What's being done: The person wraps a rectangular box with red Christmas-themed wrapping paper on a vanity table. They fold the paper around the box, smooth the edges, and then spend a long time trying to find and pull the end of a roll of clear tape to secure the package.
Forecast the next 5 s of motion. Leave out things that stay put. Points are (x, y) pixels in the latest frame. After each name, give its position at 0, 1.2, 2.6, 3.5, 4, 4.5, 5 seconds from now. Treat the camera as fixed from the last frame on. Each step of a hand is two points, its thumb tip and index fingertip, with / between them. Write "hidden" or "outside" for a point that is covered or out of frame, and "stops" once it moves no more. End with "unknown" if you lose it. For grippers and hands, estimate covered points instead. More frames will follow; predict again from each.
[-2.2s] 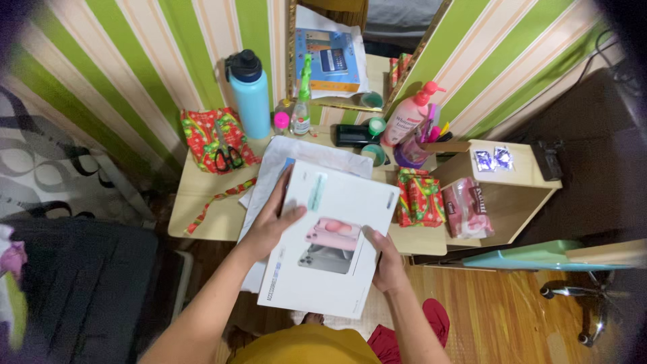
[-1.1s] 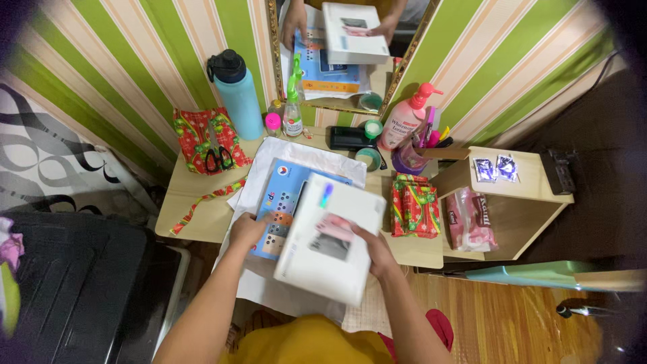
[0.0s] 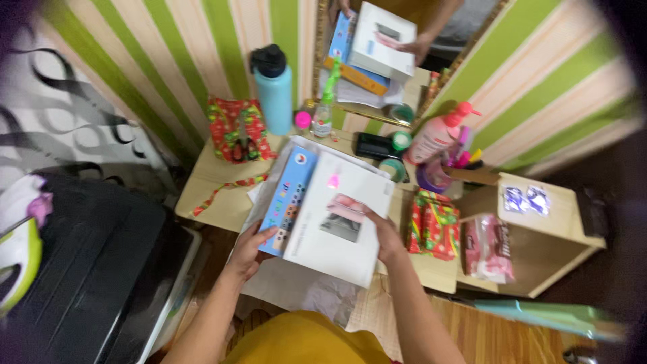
white tablet box: (340, 218) (306, 191) (325, 221) (323, 202) (327, 207) (333, 210) (324, 198)
blue kids tablet box: (291, 202) (94, 248) (90, 256) stops
red Christmas wrapping sheet with white back: (303, 268) (303, 268) (336, 255) (322, 222) (325, 230) (333, 229) (323, 211)
left hand: (273, 228)/(278, 219) (53, 285)/(86, 310) (276, 202)/(280, 204) (295, 188)/(299, 187) (299, 190)/(301, 187) (300, 190)/(304, 185) (328, 218)/(327, 193)
right hand: (366, 210)/(361, 205) (350, 194)/(361, 201) (377, 293)/(376, 291) (379, 286)/(376, 290) (384, 289)/(380, 294) (353, 296)/(343, 302) (351, 262)/(346, 264)

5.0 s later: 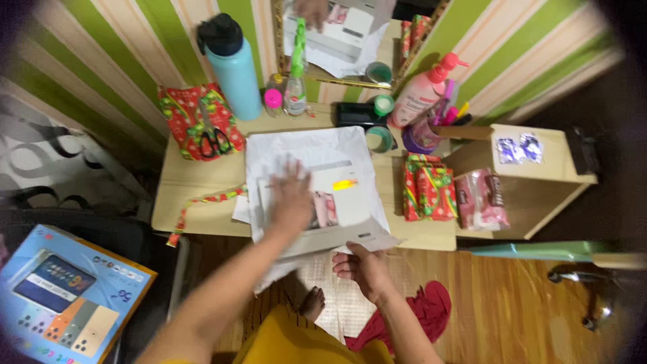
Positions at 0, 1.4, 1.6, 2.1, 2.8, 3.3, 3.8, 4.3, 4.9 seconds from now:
white tablet box: (317, 207) (316, 192) (316, 192) (316, 192) (316, 192) (316, 192) (316, 192) (330, 172) (331, 184)
red Christmas wrapping sheet with white back: (315, 204) (319, 187) (318, 187) (320, 189) (320, 190) (315, 187) (322, 193) stops
left hand: (319, 200)/(314, 173) (314, 195)/(302, 166) (265, 216)/(258, 177) (249, 241)/(247, 220) (257, 195)/(250, 206) (255, 197)/(250, 209) (278, 179)/(278, 163) (332, 193)/(324, 160) (323, 144)/(330, 123)
right hand: (352, 244)/(346, 246) (326, 285)/(324, 253) (356, 261)/(387, 229) (370, 239)/(367, 231) (372, 208)/(373, 226) (381, 212)/(395, 207) (298, 260)/(312, 213) (289, 245)/(316, 208) (306, 215)/(315, 188)

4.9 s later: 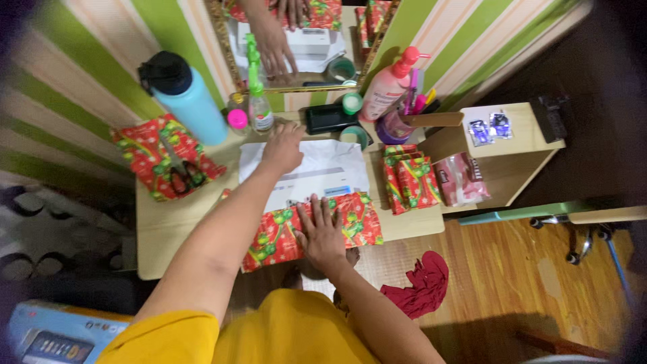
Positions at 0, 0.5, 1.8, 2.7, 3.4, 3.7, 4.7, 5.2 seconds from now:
red Christmas wrapping sheet with white back: (308, 207) (306, 217) (312, 221) (317, 213) (322, 217) (320, 217) (310, 225) (314, 227)
thin strip of red wrapping paper: (224, 194) (224, 194) (224, 194) (224, 194) (215, 215) stops
left hand: (299, 154)/(302, 132) (296, 181)/(301, 182) (292, 211)/(296, 207) (264, 196)/(234, 194) (283, 188)/(283, 176) (315, 211)/(307, 175) (284, 198)/(298, 192) (291, 198)/(305, 187)
right hand: (296, 232)/(300, 203) (298, 227)/(302, 201) (314, 232)/(311, 216) (311, 218)/(312, 211) (313, 220)/(312, 212) (318, 228)/(317, 221) stops

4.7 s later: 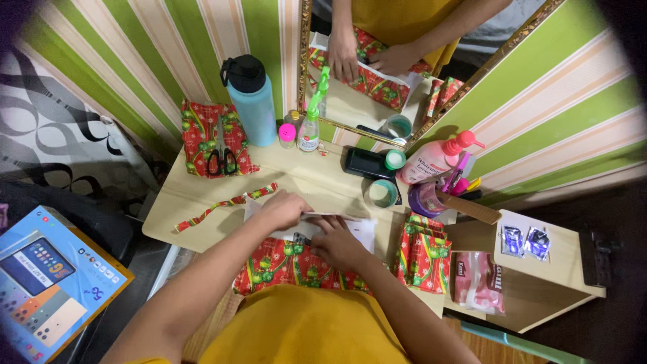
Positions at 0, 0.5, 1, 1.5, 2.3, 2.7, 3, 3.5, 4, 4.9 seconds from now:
white tablet box: (301, 237) (301, 237) hidden hidden (274, 239) hidden hidden hidden hidden hidden
red Christmas wrapping sheet with white back: (306, 251) (309, 254) (306, 244) (304, 248) (302, 243) (302, 246) (303, 253) (301, 263) (307, 262) (312, 264)
left hand: (294, 214)/(309, 215) (300, 218)/(317, 213) (294, 231)/(302, 228) (295, 245)/(290, 233) (291, 234)/(286, 230) (299, 228)/(294, 219) (318, 217)/(319, 212) (313, 240)/(318, 222) (312, 259)/(307, 246) (311, 254)/(306, 248)
right hand: (314, 255)/(316, 250) (312, 252)/(312, 249) (311, 245)/(308, 235) (308, 242)/(307, 232) (321, 248)/(323, 239) (323, 249)/(327, 244) (322, 257)/(324, 251) (327, 261)/(328, 254) (326, 255)/(329, 249) (361, 251)/(364, 240)

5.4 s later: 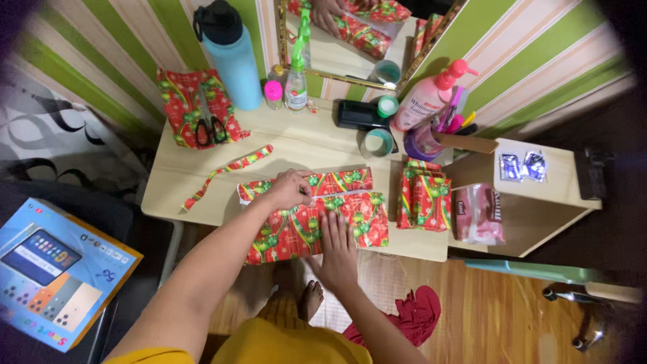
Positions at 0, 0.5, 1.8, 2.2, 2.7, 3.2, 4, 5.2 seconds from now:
red Christmas wrapping sheet with white back: (315, 213) (312, 214) (314, 198) (314, 199) (308, 208) (305, 192) (308, 193) (309, 205)
left hand: (311, 204)/(307, 198) (308, 193)/(308, 184) (297, 186)/(297, 170) (294, 193)/(295, 173) (285, 209)/(282, 181) (285, 189)/(289, 159) (277, 192)/(297, 166) (358, 153)/(358, 147)
right hand: (301, 254)/(325, 216) (299, 238)/(316, 202) (328, 195)/(346, 176) (295, 192)/(329, 173) (299, 202)/(315, 189) (300, 180)/(304, 175) (299, 176)/(302, 171) (274, 202)/(295, 173)

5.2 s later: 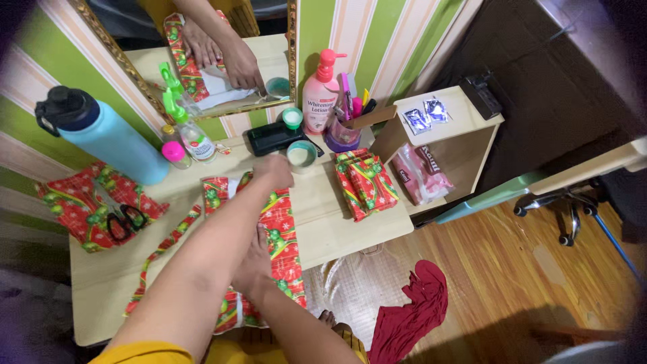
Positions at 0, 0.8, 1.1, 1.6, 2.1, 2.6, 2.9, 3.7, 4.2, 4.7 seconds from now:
red Christmas wrapping sheet with white back: (258, 248) (257, 246) (264, 239) (265, 241) (267, 239) (267, 237) (266, 238) (270, 241) stops
left hand: (286, 176)/(285, 170) (235, 250)/(220, 234) (245, 250)/(236, 227) (247, 250)/(241, 225) (248, 251)/(241, 225) (247, 251)/(242, 224) (248, 253)/(244, 223) (251, 255)/(245, 226) (246, 234)/(247, 233) (305, 166)/(314, 163)
right hand: (219, 262)/(229, 223) (237, 264)/(242, 231) (258, 254)/(267, 239) (252, 258)/(253, 250) (256, 261)/(272, 236) (257, 257)/(264, 240) (257, 254)/(260, 242) (267, 264)/(260, 245) (270, 270)/(251, 225) (262, 262)/(250, 224)

